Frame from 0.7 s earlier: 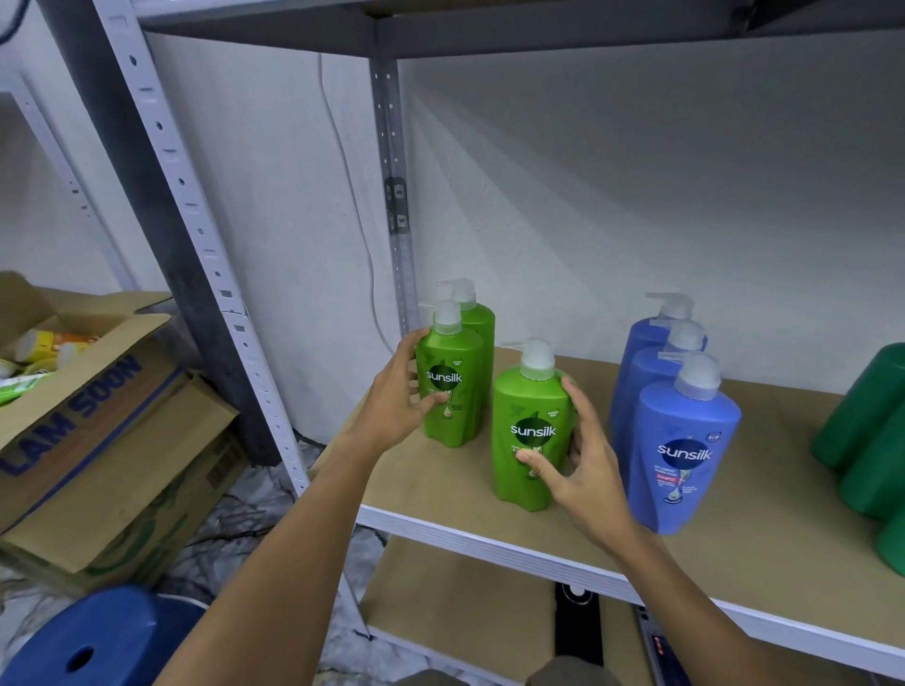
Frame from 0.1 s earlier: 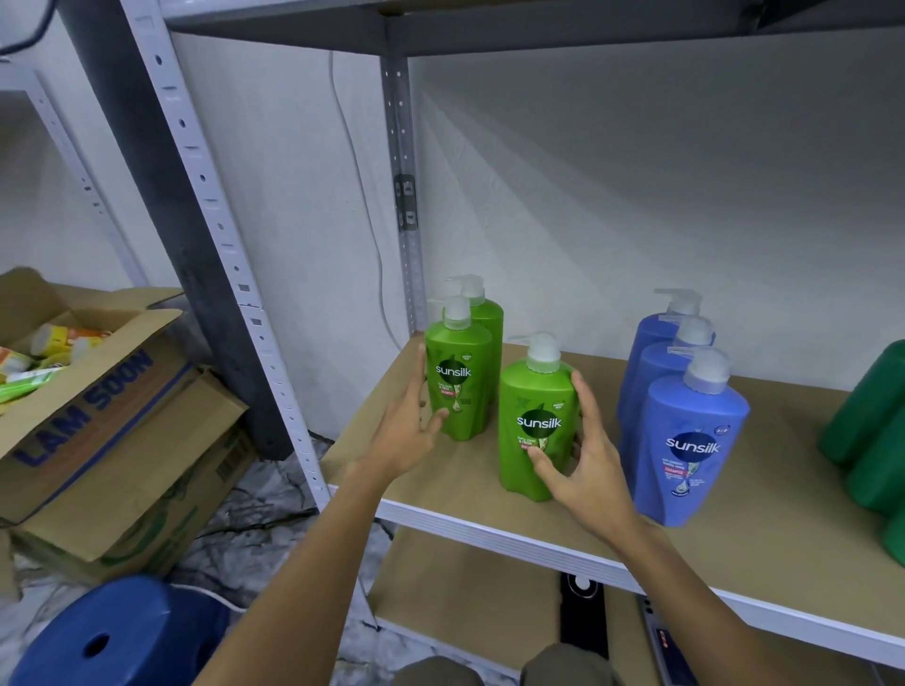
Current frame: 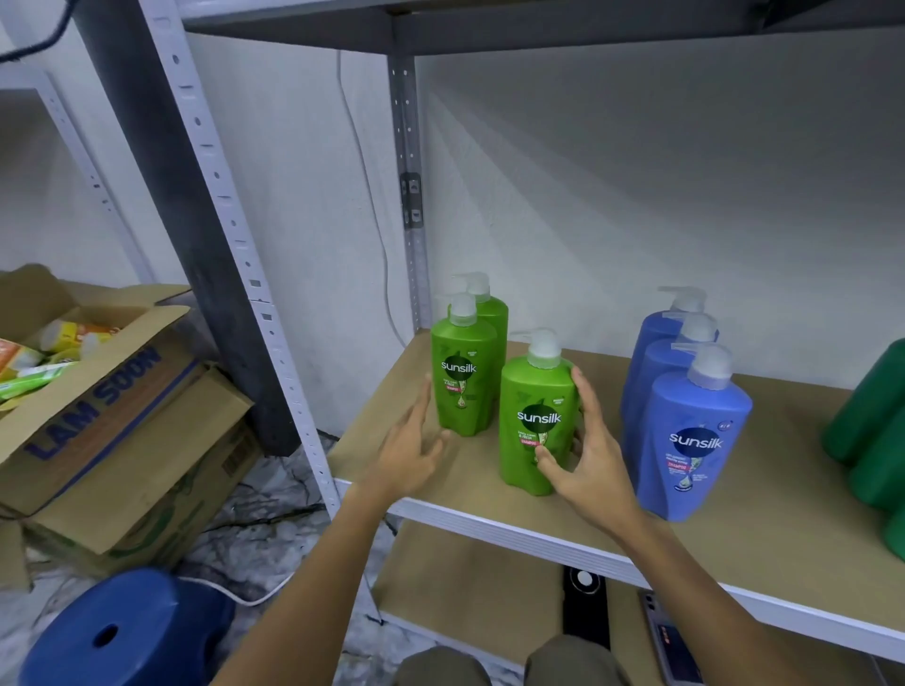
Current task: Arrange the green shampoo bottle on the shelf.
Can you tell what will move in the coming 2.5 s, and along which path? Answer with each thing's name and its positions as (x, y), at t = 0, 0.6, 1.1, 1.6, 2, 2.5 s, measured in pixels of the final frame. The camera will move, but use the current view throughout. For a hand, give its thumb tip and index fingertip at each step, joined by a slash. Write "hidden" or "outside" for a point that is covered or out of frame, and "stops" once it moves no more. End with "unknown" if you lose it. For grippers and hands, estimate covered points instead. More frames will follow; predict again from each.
green Sunsilk pump shampoo bottle: (537, 420) (456, 409) (445, 403) stops
left hand: (450, 433)/(427, 371) (425, 505)/(423, 467) (420, 503)/(424, 467) (419, 502)/(424, 468) (420, 501)/(425, 468) (428, 498)/(437, 482)
right hand: (533, 449)/(571, 369) (451, 443)/(481, 358) (440, 438)/(471, 355) (442, 437)/(472, 354) (443, 437)/(474, 355) (461, 476)/(486, 406)

